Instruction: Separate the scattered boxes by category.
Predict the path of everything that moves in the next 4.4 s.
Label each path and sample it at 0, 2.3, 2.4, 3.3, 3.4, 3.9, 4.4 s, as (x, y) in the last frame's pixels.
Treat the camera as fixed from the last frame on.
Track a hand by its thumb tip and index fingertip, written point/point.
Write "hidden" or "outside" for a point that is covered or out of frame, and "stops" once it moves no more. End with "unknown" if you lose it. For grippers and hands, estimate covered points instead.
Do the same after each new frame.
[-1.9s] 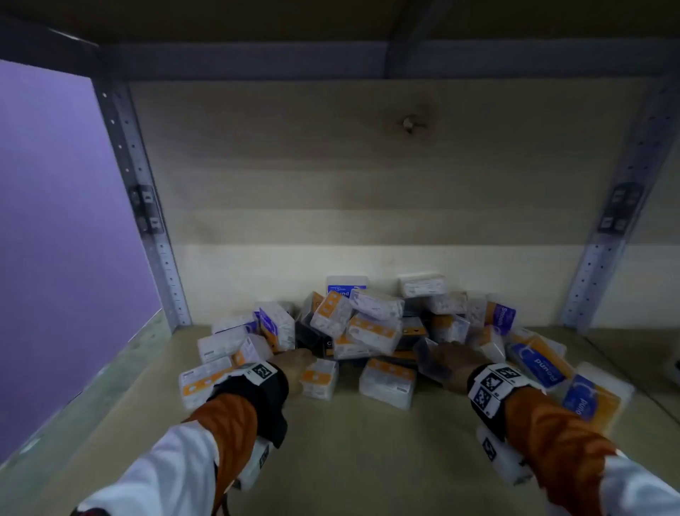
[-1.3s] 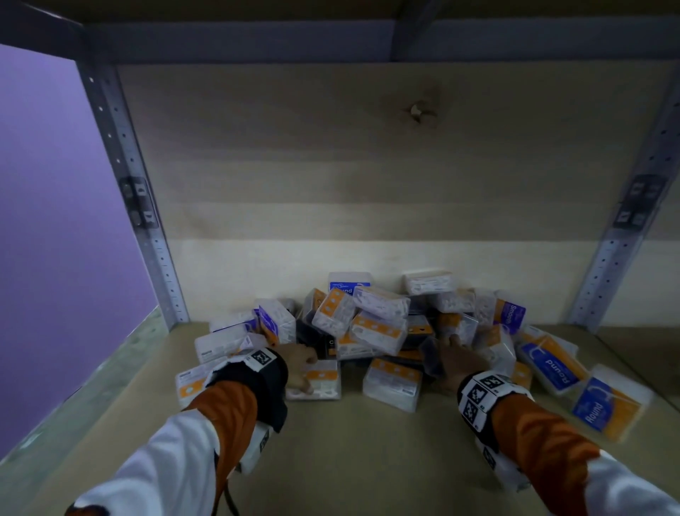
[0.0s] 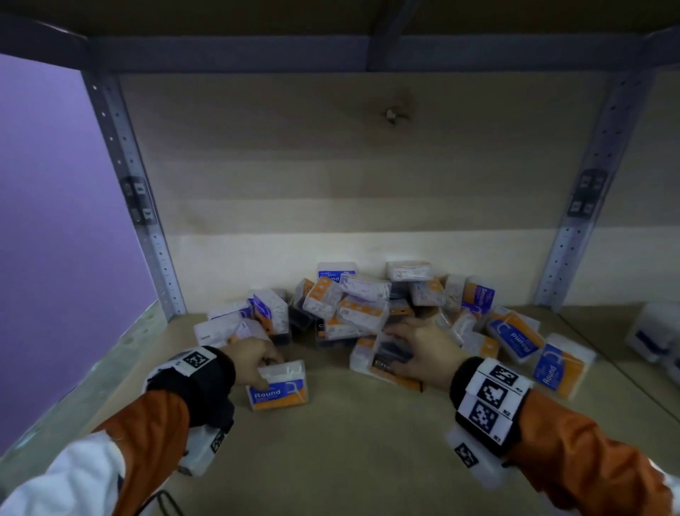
blue-label Round floss box: (278, 386) (250, 422) stops
black Charcoal floss box: (395, 360) (391, 448) stops
purple-label Smooth floss box: (270, 311) (273, 315) (273, 315) (243, 324) (236, 331) (213, 359) (218, 368)
blue-label Round floss box: (563, 365) hidden (561, 368) (454, 338) (417, 334) (293, 370) (283, 394)
left hand: (271, 380)/(284, 355) (272, 321)/(279, 298) (270, 318)/(278, 298) (247, 317)/(251, 293) (242, 324)/(246, 297) (220, 351)/(225, 323) (220, 365)/(225, 337)

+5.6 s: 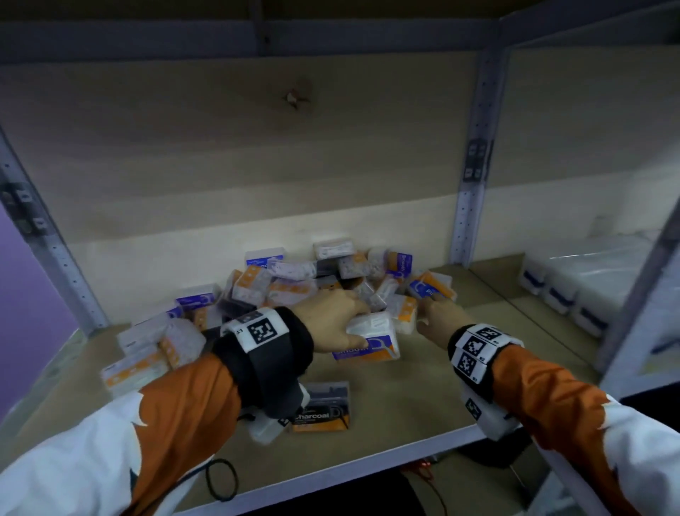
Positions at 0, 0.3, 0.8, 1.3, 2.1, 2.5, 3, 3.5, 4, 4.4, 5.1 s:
purple-label Smooth floss box: (368, 338) (403, 360) (397, 369) stops
blue-label Round floss box: (430, 288) (432, 292) (428, 292) (427, 294) (430, 295) (432, 303) (431, 301) (437, 299) (449, 303) (449, 309) (360, 316)
purple-label Smooth floss box: (309, 332) (309, 332) (309, 332) (313, 333) (320, 336) (320, 339) (320, 329) (324, 329) (368, 327) (380, 335) (367, 337)
left hand: (367, 341)/(368, 316) (401, 359)/(404, 337) (391, 367)/(385, 350) (392, 356)/(382, 344) (322, 339)/(333, 317) (333, 334)/(333, 320) (325, 310)/(329, 314) (327, 320)/(334, 308) (375, 317)/(380, 304) (382, 330)/(390, 314) (299, 340)/(304, 332)
right hand: (418, 320)/(419, 302) (440, 316)/(446, 299) (432, 300)/(446, 286) (434, 298)/(449, 280) (436, 295)/(457, 277) (440, 300)/(447, 278) (439, 297)/(446, 278) (443, 287)/(450, 280) (464, 302)/(463, 287) (464, 310)/(463, 290) (370, 319)/(366, 291)

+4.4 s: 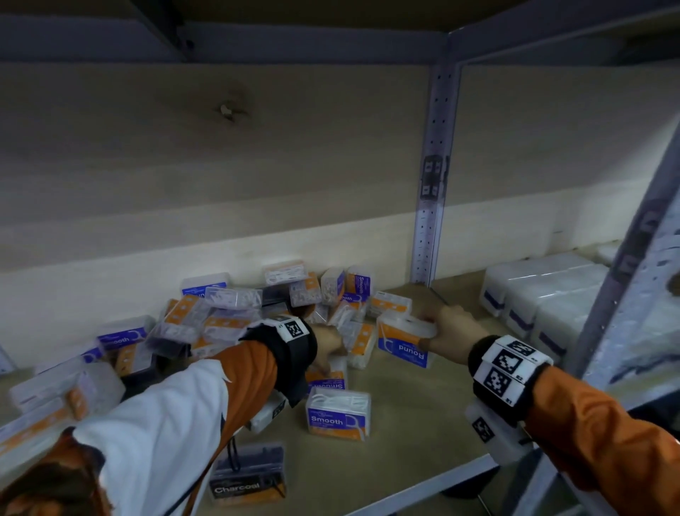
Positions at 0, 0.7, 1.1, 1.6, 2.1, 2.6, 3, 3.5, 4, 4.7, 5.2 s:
blue-label Round floss box: (405, 339) (299, 360) (178, 458) (146, 514) (150, 512) outside stops
purple-label Smooth floss box: (328, 375) (310, 380) stops
purple-label Smooth floss box: (98, 389) (98, 389) (98, 389) (98, 389) (98, 389) (98, 389) (102, 399) (122, 398) (120, 401) (90, 412) (89, 410)
left hand: (331, 369)/(342, 347) (225, 393)/(236, 379) (91, 474)/(125, 432) (55, 499)/(87, 456) (59, 498)/(92, 450) (83, 455)/(95, 437) (106, 385)/(92, 374) (128, 368)/(103, 364) (123, 388)/(110, 374) (85, 400)/(72, 396) (84, 399)/(70, 381)
right hand: (417, 344)/(417, 320) (300, 373)/(300, 336) (165, 475)/(173, 418) outside/(130, 477) outside/(135, 484) (144, 495)/(138, 452) (240, 367)/(226, 340) (303, 327)/(290, 311) (308, 335)/(294, 311) (317, 325)/(292, 307) (316, 319)/(305, 292)

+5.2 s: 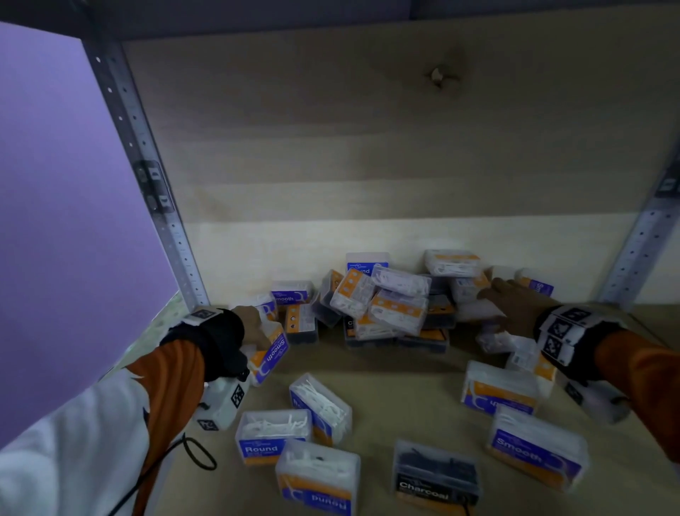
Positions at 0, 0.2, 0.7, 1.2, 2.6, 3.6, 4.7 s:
purple-label Smooth floss box: (268, 354) (266, 352) (259, 348) (249, 335) (444, 375) (437, 390) hidden
blue-label Round floss box: (478, 310) (487, 307) (506, 308) (519, 315) (667, 431) (567, 408) (349, 383)
left hand: (268, 345)/(256, 325) (266, 343)/(255, 321) (262, 340)/(253, 313) (252, 330)/(243, 298) (449, 374)/(436, 351) (413, 385)/(407, 364) (325, 465)/(326, 409)
right hand: (487, 322)/(473, 288) (499, 309)/(486, 278) (520, 303)/(517, 282) (533, 311)/(534, 283) outside (584, 407)/(571, 355) (359, 373)/(361, 348)

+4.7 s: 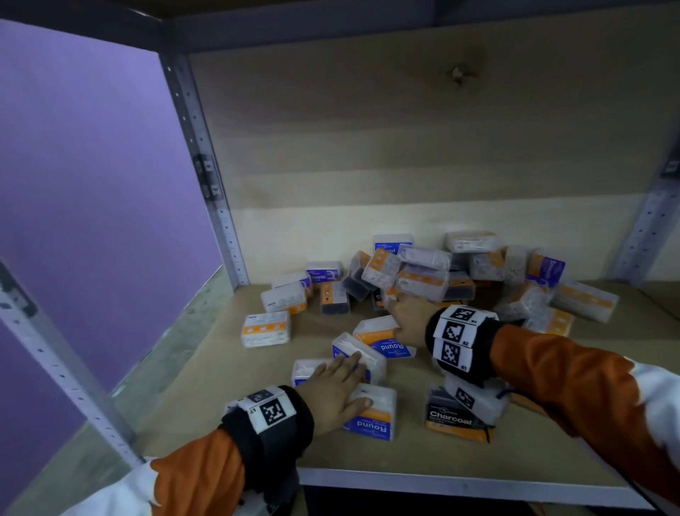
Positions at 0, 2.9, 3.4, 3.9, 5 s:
blue-label Round floss box: (385, 336) (394, 355) stops
black Charcoal floss box: (334, 298) (332, 316) (331, 318) (330, 319) (351, 299)
left hand: (367, 400)/(364, 361) (251, 321)/(256, 314) (263, 319)/(260, 310) stops
right hand: (392, 329)/(392, 311) (320, 317)/(343, 310) unknown

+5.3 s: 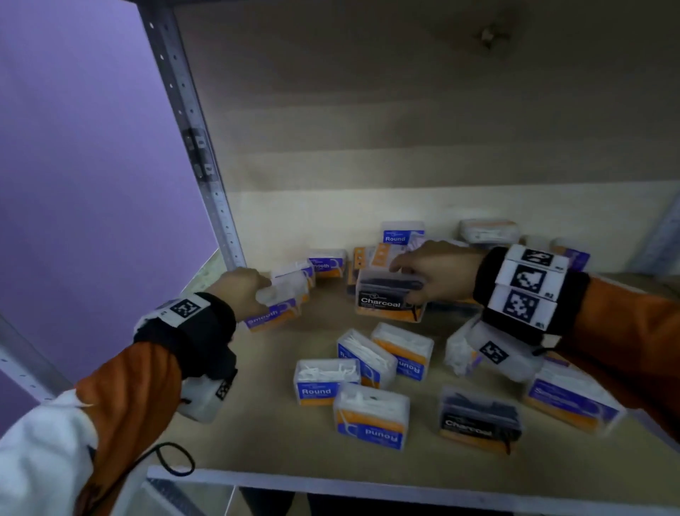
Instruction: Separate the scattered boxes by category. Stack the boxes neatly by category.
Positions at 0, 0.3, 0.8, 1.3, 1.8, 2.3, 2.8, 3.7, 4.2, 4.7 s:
purple-label Smooth floss box: (272, 305) (292, 299) (366, 313) (440, 322) (499, 342) (504, 342) (510, 346) (486, 367) (478, 370) (478, 370)
black Charcoal floss box: (390, 295) (434, 341) (481, 437) (474, 438) (468, 438) stops
left hand: (267, 299)/(263, 291) (285, 300)/(290, 275) (363, 316)/(369, 288) (439, 326)/(443, 304) (506, 343)/(504, 326) (517, 337)/(498, 320) (521, 350)/(501, 323) (485, 371)/(485, 336) (498, 333)/(484, 318) (437, 262)/(452, 230)
right hand: (397, 294)/(385, 269) (454, 353)/(426, 308) (508, 460)/(471, 404) (508, 456)/(488, 415) (558, 422)/(538, 379) (566, 416)/(547, 366) (566, 415)/(547, 365) (568, 419)/(547, 367) (586, 362)/(561, 331) (596, 336)/(557, 301)

